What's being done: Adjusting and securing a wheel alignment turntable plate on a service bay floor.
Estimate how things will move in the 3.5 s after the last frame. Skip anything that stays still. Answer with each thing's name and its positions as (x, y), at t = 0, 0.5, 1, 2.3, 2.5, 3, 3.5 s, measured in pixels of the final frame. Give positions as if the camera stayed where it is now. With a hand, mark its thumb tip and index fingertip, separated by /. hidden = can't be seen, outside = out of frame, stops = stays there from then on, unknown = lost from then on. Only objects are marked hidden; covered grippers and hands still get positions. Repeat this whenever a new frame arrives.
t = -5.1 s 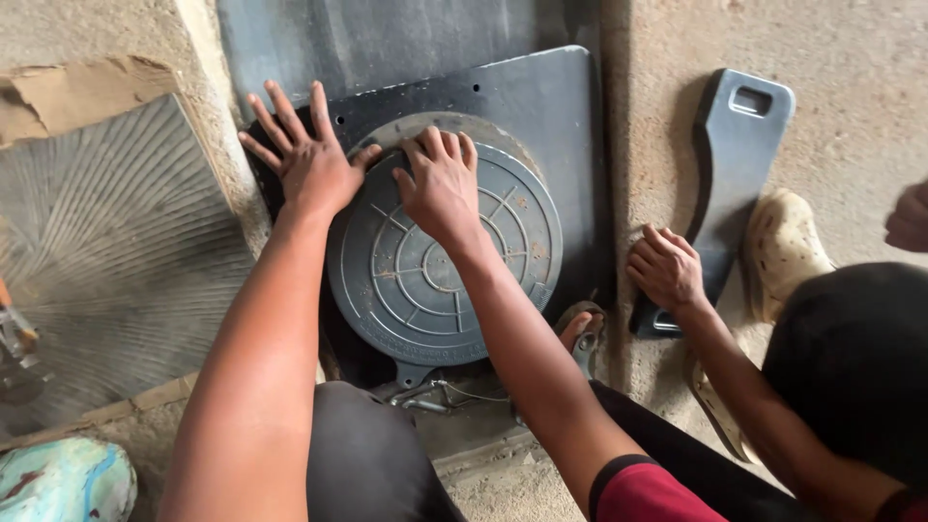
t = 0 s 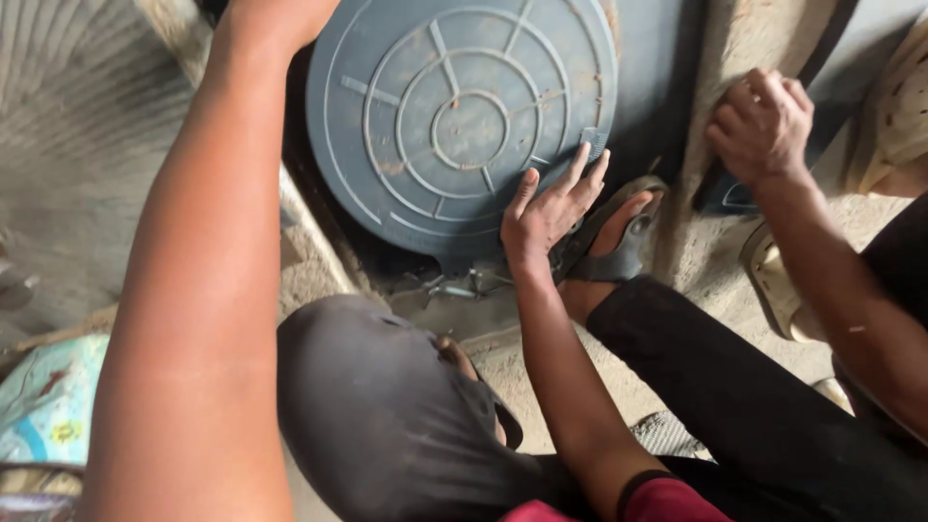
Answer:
round gray turntable plate: (464, 113) (435, 83) (402, 49) (332, 40) (345, 45) outside (356, 11)

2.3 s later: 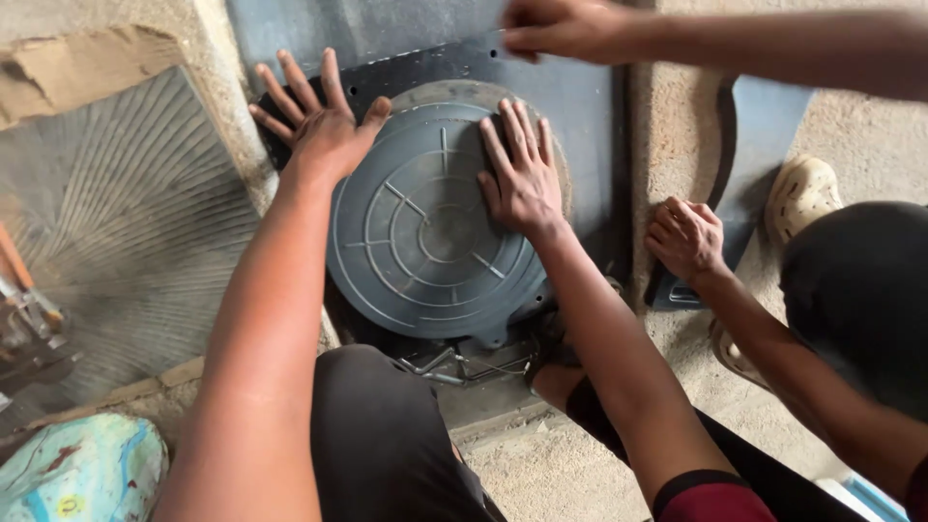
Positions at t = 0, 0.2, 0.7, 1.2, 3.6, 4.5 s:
round gray turntable plate: (438, 223) (444, 227) (454, 198) (460, 210) hidden (404, 238)
right hand: (480, 176)/(494, 117) (475, 185)/(525, 143) (436, 178)/(427, 103) (482, 194)/(505, 133) unknown

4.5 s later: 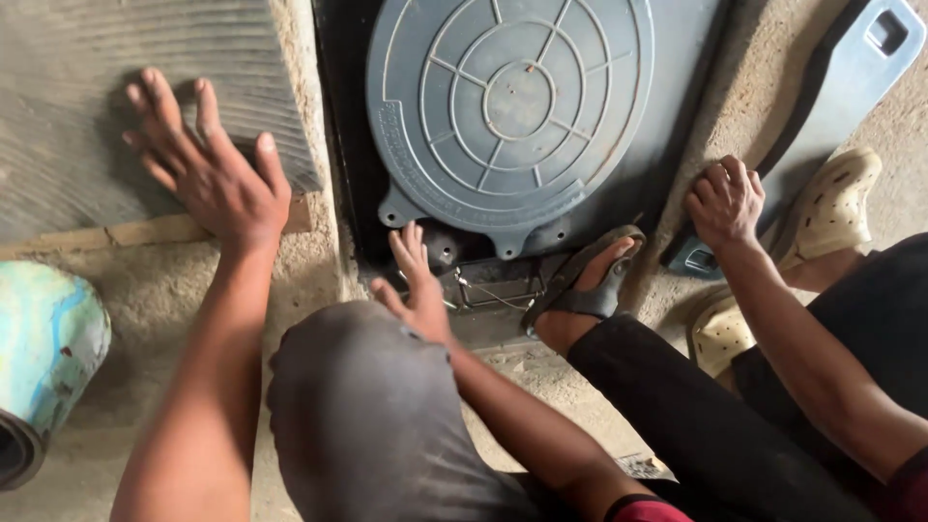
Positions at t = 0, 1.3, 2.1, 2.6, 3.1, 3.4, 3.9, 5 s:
round gray turntable plate: (513, 90) (545, 70) (540, 89) (550, 79) (534, 66) (533, 62) (547, 84) (567, 147)
left hand: (259, 128)/(196, 78) (282, 106)/(234, 46) (275, 123)/(218, 69) (317, 104)/(272, 50) (280, 112)/(222, 63) (282, 117)/(221, 67) (317, 124)/(266, 70) (322, 131)/(279, 80)
right hand: (380, 281)/(415, 225) (471, 201)/(509, 150) (466, 223)/(545, 208) (429, 241)/(472, 195) (633, 59)/(684, 34) (618, 85)/(668, 69) outside (639, 52)/(688, 29)

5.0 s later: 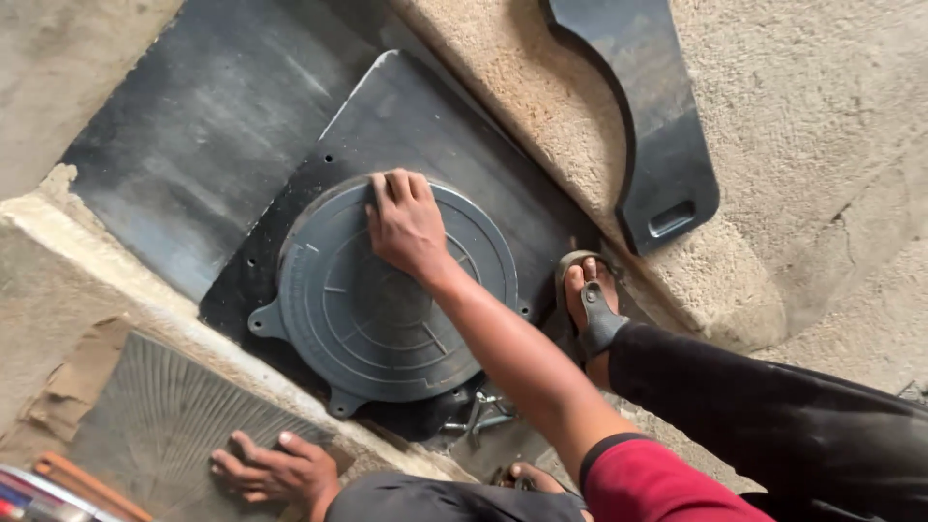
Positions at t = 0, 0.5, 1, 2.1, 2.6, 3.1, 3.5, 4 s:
round gray turntable plate: (397, 290) (391, 281) (400, 301) (355, 240) (362, 248) (370, 257) (376, 264) (379, 266)
left hand: (279, 434)/(234, 435) (277, 435)/(227, 438) (260, 432)/(204, 438) (253, 418)/(206, 420) (260, 409)/(218, 407) (257, 407)/(212, 411) (253, 404)/(205, 412) (256, 409)/(208, 418)
right hand: (368, 209)/(373, 174) (382, 204)/(390, 165) (438, 310)/(421, 279) (402, 178)/(393, 134) unknown

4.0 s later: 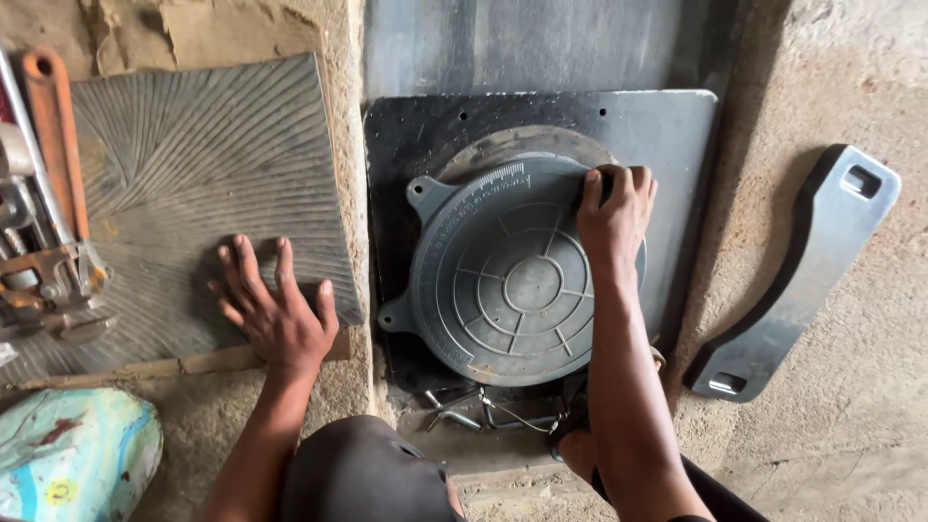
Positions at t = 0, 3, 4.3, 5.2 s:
round gray turntable plate: (525, 270) hidden (544, 227) (555, 215)
left hand: (326, 277)/(281, 239) (331, 228)/(300, 186) (350, 223)/(317, 183) (351, 227)/(319, 186)

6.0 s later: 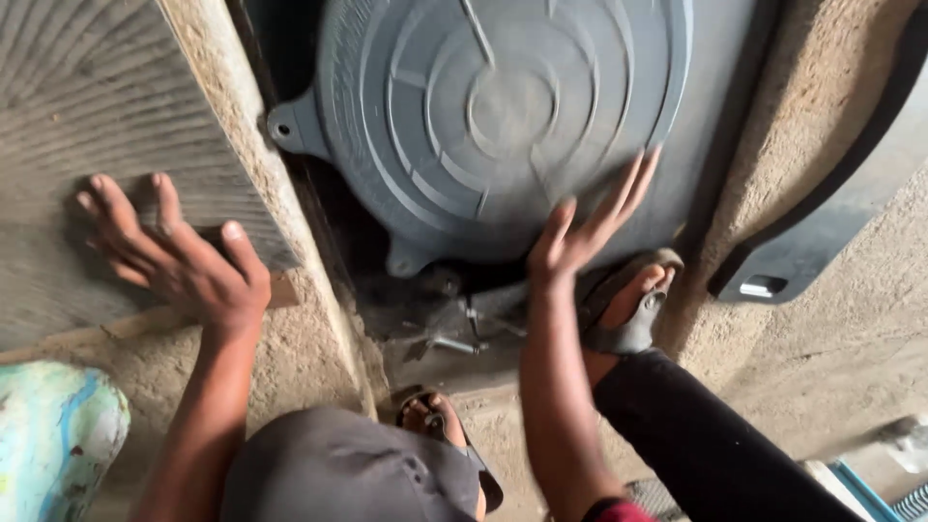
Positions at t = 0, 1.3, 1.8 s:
round gray turntable plate: (505, 101) (469, 60) (478, 38)
metal locking pins with wire tether: (455, 331) (472, 321) (496, 321)
left hand: (223, 219)/(157, 170) (503, 337)/(509, 318) (502, 341)/(512, 319)
right hand: (569, 199)/(640, 155) (562, 162)/(652, 130) (636, 6)/outside

